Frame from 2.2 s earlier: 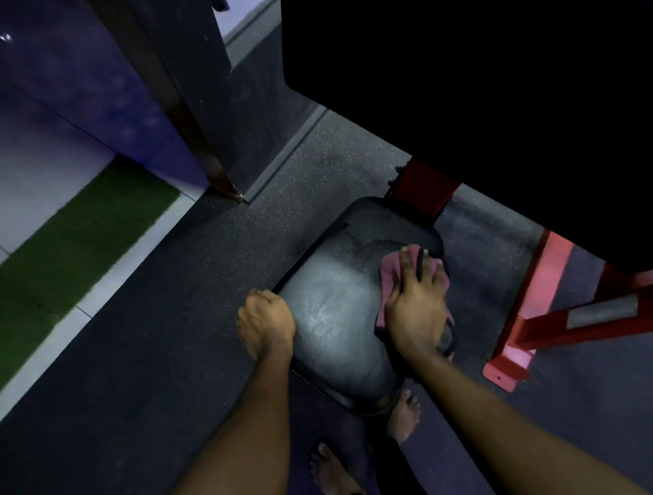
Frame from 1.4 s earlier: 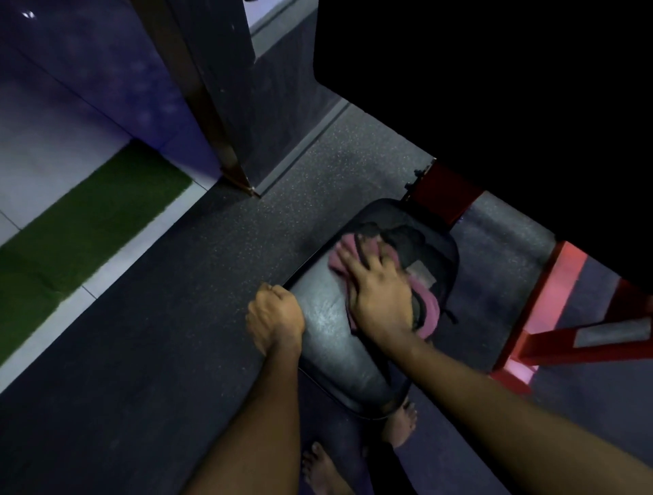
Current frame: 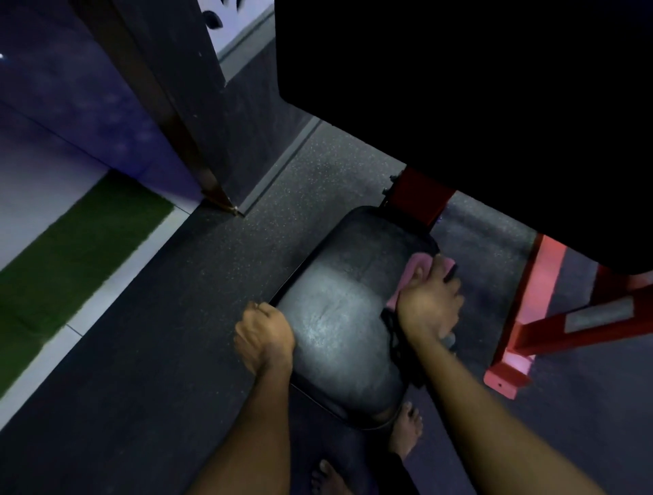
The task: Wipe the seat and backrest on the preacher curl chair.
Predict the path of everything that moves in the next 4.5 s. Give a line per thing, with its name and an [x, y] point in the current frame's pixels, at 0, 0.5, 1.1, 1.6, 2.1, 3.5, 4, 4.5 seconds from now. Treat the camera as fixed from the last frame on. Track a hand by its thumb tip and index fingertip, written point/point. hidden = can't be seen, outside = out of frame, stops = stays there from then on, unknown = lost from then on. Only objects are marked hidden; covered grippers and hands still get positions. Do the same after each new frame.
pink cleaning cloth: [418, 291] [424, 281] [329, 338] [354, 366] [355, 385] [421, 262] [407, 247] [396, 247]
left hand: [256, 310]/[270, 318] [257, 309]/[269, 317] [264, 289]/[270, 288] [361, 381]/[381, 336] [374, 401]/[394, 374] [446, 278]/[456, 258] [432, 254]/[437, 236] [431, 249]/[426, 238]
right hand: [422, 270]/[441, 260] [410, 262]/[430, 242] [343, 285]/[352, 267] [414, 373]/[391, 375] [414, 376]/[377, 370] [426, 379]/[403, 383] stops

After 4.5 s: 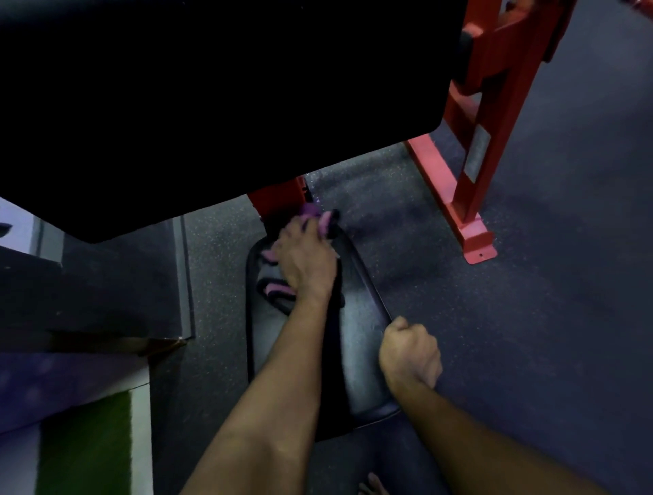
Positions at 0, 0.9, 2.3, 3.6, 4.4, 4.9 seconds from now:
pink cleaning cloth: [298, 253] [309, 258] [238, 331] [250, 405] [289, 445] [381, 429]
left hand: [320, 230]/[311, 225] [333, 248]/[328, 230] [249, 314]/[241, 306] [251, 360]/[231, 369] [270, 432]/[249, 472] [361, 417]/[345, 463]
right hand: [409, 320]/[403, 339] [409, 319]/[404, 339] [388, 308]/[388, 328] [389, 308]/[390, 316] [359, 266]/[362, 276] [359, 265]/[367, 279]

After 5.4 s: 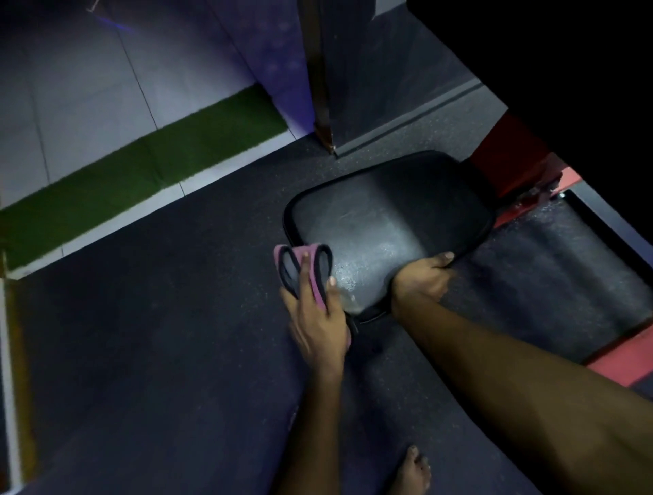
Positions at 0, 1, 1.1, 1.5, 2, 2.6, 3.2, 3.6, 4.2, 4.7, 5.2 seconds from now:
pink cleaning cloth: [308, 276] [383, 279] [372, 286] [397, 280] [407, 281] [465, 231] [422, 166] [365, 242] [529, 107] hidden hidden
left hand: [334, 278]/[305, 255] [311, 180]/[319, 175] [317, 172]/[318, 171] [329, 176]/[326, 182] [342, 172]/[331, 181] [341, 174]/[330, 183] [333, 169]/[331, 178] [328, 152]/[324, 153] outside unknown
right hand: [452, 254]/[444, 271] [356, 256]/[416, 255] [355, 270]/[409, 271] [417, 263]/[454, 276] [444, 264]/[462, 285] [486, 199]/[498, 211] [381, 153]/[384, 138] [362, 206]/[370, 186] [511, 6]/outside unknown

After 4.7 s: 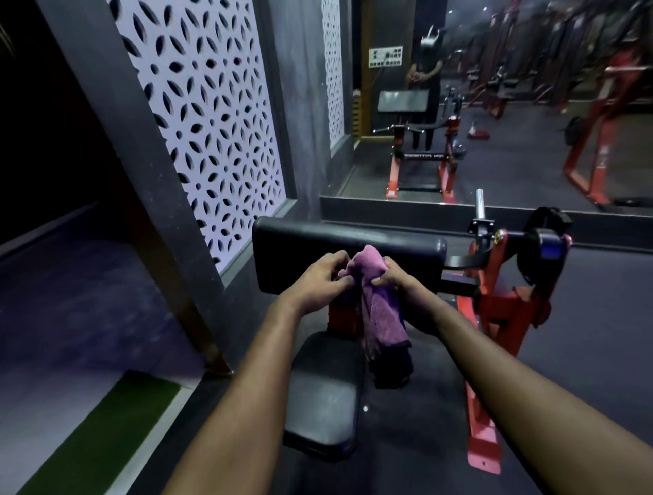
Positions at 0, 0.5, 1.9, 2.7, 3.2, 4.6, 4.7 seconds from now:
pink cleaning cloth: [380, 311] [367, 302] [342, 328] [338, 303] [362, 306] [355, 314] [354, 314]
left hand: [355, 280]/[348, 277] [366, 265]/[346, 260] [301, 310]/[304, 297] [298, 318]/[286, 306] [287, 307]/[286, 308] [265, 308]/[253, 293] [256, 307]/[250, 294]
right hand: [374, 287]/[365, 271] [402, 270]/[398, 258] [359, 309]/[357, 298] [381, 237]/[381, 235] [448, 238]/[447, 234] [449, 278]/[460, 279] [451, 283]/[466, 286]

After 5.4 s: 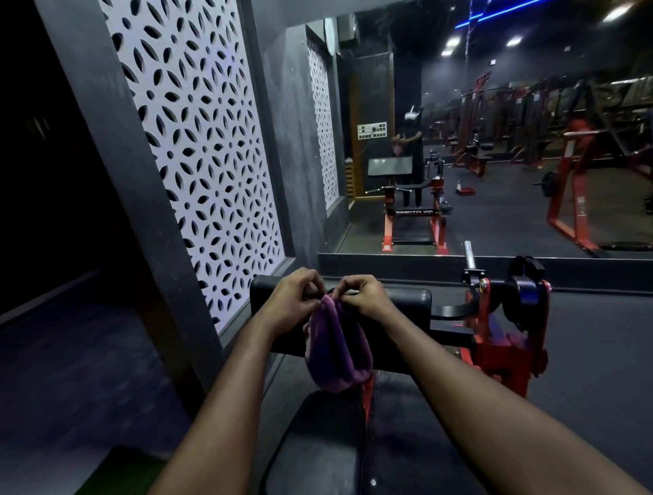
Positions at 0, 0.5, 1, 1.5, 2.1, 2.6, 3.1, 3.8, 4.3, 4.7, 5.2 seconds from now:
pink cleaning cloth: [336, 345] [314, 343] [314, 344] [341, 344] [371, 308] [355, 341] [351, 328] [363, 339] [409, 325] [418, 300] [413, 284]
left hand: [319, 302]/[321, 294] [302, 287]/[296, 284] [272, 319]/[275, 306] [310, 363]/[309, 346] [339, 284]/[329, 292] [327, 296]/[304, 291] [310, 320]/[330, 308] [334, 332]/[332, 327] [386, 326]/[378, 327] [401, 297]/[393, 291] [423, 286]/[405, 269]
right hand: [345, 305]/[334, 304] [336, 339]/[341, 339] [351, 303]/[362, 307] [361, 290]/[353, 279] [389, 251]/[392, 244] [376, 328]/[379, 330] [385, 335]/[374, 305] [390, 332]/[396, 328] [427, 308]/[432, 313] [422, 270]/[432, 276] [429, 264]/[419, 276]

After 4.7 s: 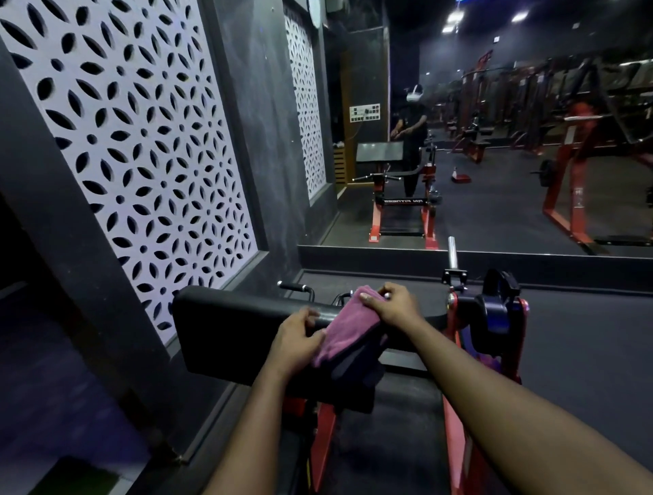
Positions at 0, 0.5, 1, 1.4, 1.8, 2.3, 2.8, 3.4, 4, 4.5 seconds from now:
pink cleaning cloth: [351, 335] [356, 306] [350, 315] [350, 313] [348, 298] [345, 299] [352, 299] [352, 314] [345, 318] [355, 313]
left hand: [327, 332]/[321, 322] [367, 310]/[350, 286] [375, 305]/[356, 292] [374, 303]/[350, 288] [339, 280]/[333, 280] [335, 282]/[331, 283] [352, 287]/[341, 280] [378, 309]/[357, 294] [365, 295]/[347, 294] [374, 310]/[363, 299]
right hand: [360, 295]/[373, 302] [382, 279]/[368, 294] [381, 294]/[375, 309] [379, 292]/[372, 306] [356, 297]/[364, 296] [351, 305]/[352, 302] [356, 326]/[356, 318] [388, 319]/[379, 310] [394, 313]/[374, 308] [390, 311]/[378, 308]

